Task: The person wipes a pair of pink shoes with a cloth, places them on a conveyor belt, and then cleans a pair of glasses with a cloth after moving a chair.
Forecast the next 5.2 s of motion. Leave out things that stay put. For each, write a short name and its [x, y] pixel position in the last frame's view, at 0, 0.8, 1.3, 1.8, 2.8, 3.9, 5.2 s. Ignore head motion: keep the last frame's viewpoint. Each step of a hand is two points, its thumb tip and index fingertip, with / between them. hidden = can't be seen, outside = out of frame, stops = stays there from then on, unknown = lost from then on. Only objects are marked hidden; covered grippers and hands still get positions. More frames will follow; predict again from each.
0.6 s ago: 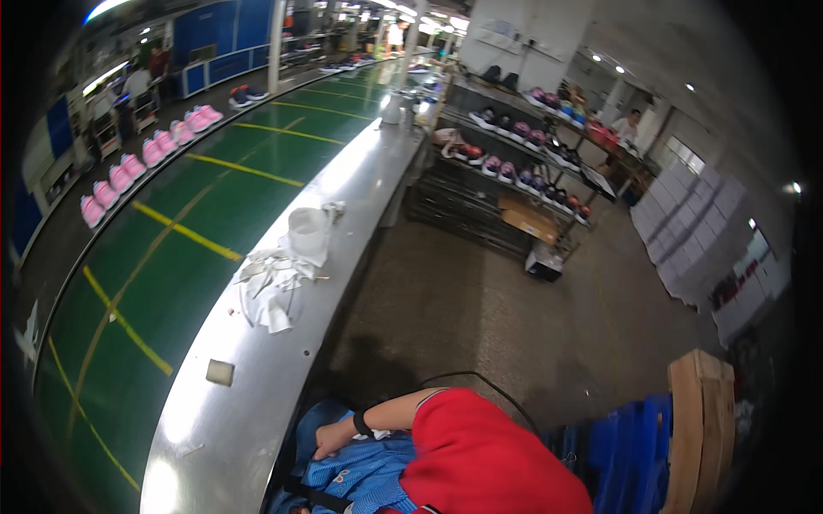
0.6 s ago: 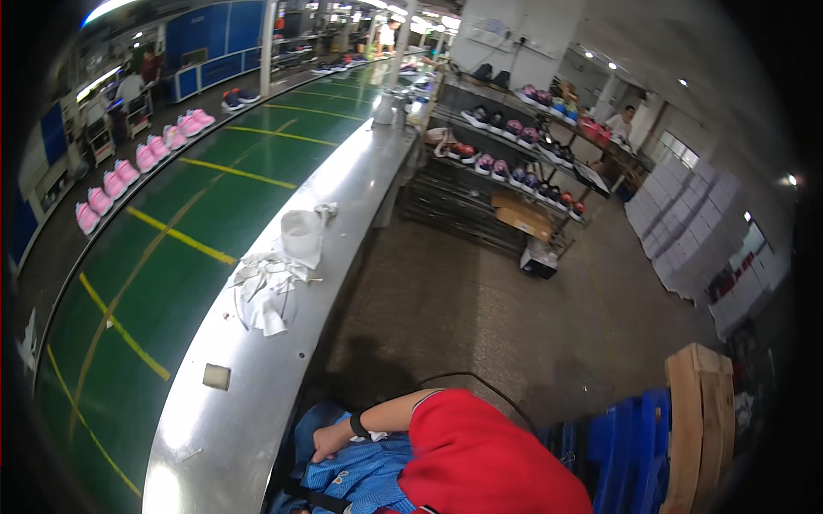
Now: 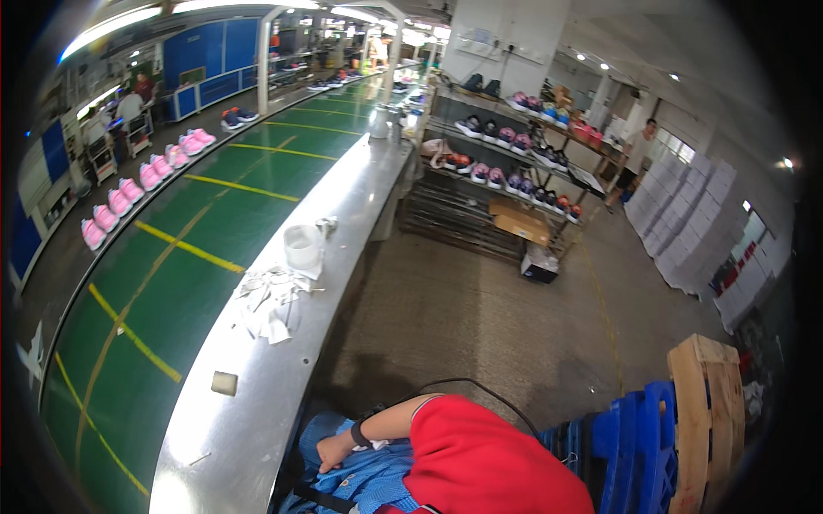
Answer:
left hand: [308, 511]/outside outside outside [312, 513]/outside [303, 504]/[298, 500] [311, 510]/outside unknown

